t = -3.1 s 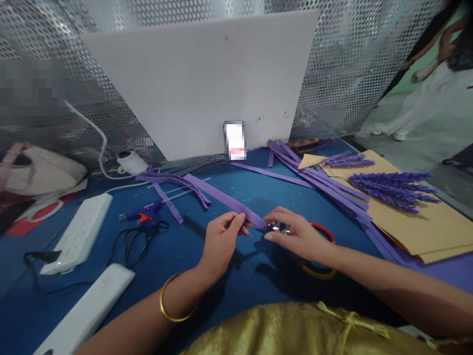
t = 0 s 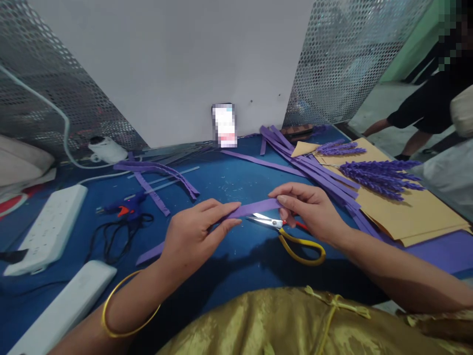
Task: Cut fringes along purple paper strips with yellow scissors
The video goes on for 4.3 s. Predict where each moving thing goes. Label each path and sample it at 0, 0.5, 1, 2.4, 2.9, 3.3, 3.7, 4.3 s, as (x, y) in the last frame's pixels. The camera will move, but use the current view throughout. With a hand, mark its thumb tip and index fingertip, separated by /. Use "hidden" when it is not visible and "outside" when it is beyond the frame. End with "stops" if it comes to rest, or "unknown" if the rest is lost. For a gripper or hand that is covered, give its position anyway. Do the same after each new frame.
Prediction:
purple paper strip: (248, 209) (249, 211) (249, 214) (249, 219) (235, 234) (219, 246) (210, 250) (225, 200)
yellow and red handled scissors: (289, 236) (289, 236) (289, 236) (289, 236) (287, 234) (285, 232) (285, 234) (275, 221)
left hand: (239, 219)/(242, 204) (238, 218)/(243, 213) (235, 220)/(236, 238) (243, 225)/(243, 240) (251, 219)/(249, 226) (241, 206)/(243, 207) (231, 199)/(237, 203) (230, 199)/(235, 202)
right hand: (276, 197)/(268, 200) (273, 208)/(269, 204) (277, 200)/(272, 207) (268, 208)/(266, 217) (276, 227)/(275, 216) (303, 241)/(285, 222) (303, 238)/(278, 216) (260, 235)/(261, 210)

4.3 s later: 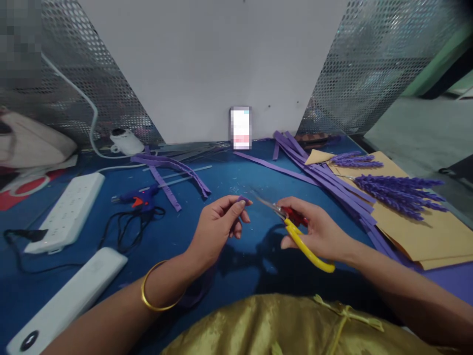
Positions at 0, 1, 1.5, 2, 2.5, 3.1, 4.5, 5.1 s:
purple paper strip: (242, 200) (251, 210) (252, 209) (250, 209) (251, 208) (254, 208) (231, 241) (229, 241)
left hand: (248, 200)/(252, 204) (256, 211)/(258, 222) (257, 211)/(259, 222) (257, 212)/(259, 221) (256, 211)/(256, 218) (256, 212)/(255, 215) (252, 209)/(251, 211) (253, 208)/(250, 212)
right hand: (276, 240)/(277, 214) (273, 252)/(271, 224) (275, 249)/(272, 224) (276, 248)/(272, 224) (276, 247)/(272, 223) (274, 249)/(271, 225) (278, 247)/(274, 225) (278, 248)/(274, 228)

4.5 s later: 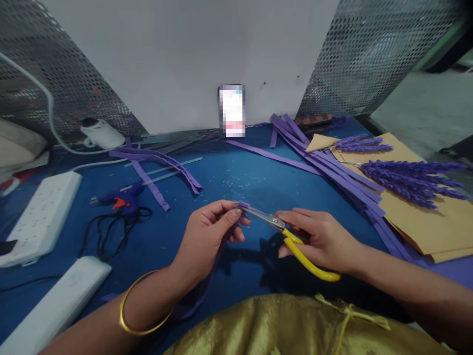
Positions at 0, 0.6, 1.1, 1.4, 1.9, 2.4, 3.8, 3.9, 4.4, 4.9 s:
purple paper strip: (221, 250) (219, 252) (219, 250) (219, 251) (220, 250) (219, 248) (220, 250) (220, 250) (219, 249) (236, 194)
left hand: (246, 210)/(245, 212) (247, 210)/(244, 214) (246, 210)/(245, 212) (246, 209)/(245, 212) (245, 209)/(244, 213) (244, 209)/(243, 212) (247, 210)/(246, 212) (247, 210)/(245, 212) (246, 209)/(243, 213) (241, 200)/(239, 202)
right hand: (277, 254)/(272, 225) (278, 255)/(273, 229) (275, 257)/(270, 224) (275, 259)/(270, 229) (276, 256)/(272, 231) (278, 255)/(272, 227) (277, 257)/(273, 230) (277, 256)/(274, 232) (276, 255)/(273, 230) (270, 245)/(269, 219)

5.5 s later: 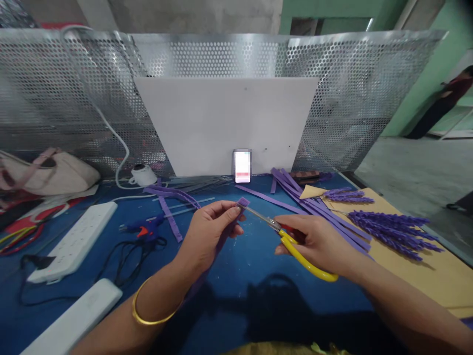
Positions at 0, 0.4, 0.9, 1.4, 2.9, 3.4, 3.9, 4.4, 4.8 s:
right hand: (269, 247)/(283, 242) (266, 250)/(268, 236) (267, 251)/(273, 245) (266, 249)/(266, 241) (266, 255)/(266, 233) (266, 253)/(266, 238) (266, 252)/(269, 236) (265, 253)/(266, 235) (264, 252)/(268, 239)

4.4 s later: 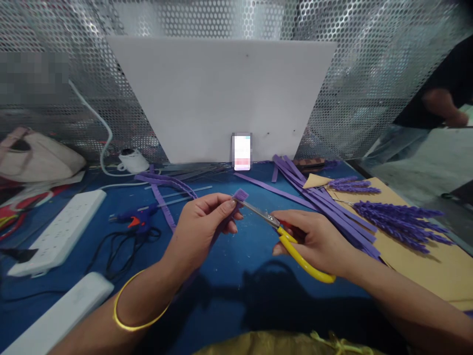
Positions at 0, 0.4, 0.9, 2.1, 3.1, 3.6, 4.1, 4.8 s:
right hand: (268, 250)/(268, 230) (267, 249)/(271, 234) (269, 248)/(274, 238) (268, 246)/(269, 227) (266, 246)/(269, 230) (267, 245)/(269, 228) (268, 247)/(274, 238) (268, 248)/(267, 226)

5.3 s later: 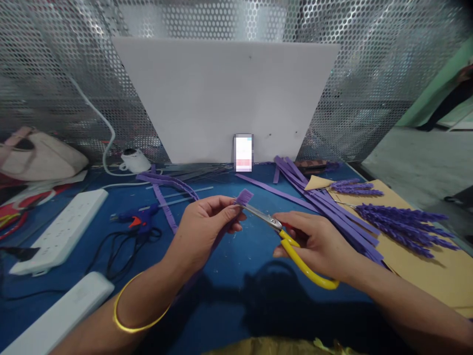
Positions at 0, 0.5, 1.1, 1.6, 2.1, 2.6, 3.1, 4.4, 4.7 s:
right hand: (269, 253)/(269, 229) (270, 250)/(271, 230) (270, 253)/(271, 235) (273, 256)/(279, 250) (272, 252)/(273, 244) (271, 253)/(269, 233) (270, 254)/(273, 240) (268, 252)/(268, 234) (269, 253)/(270, 240)

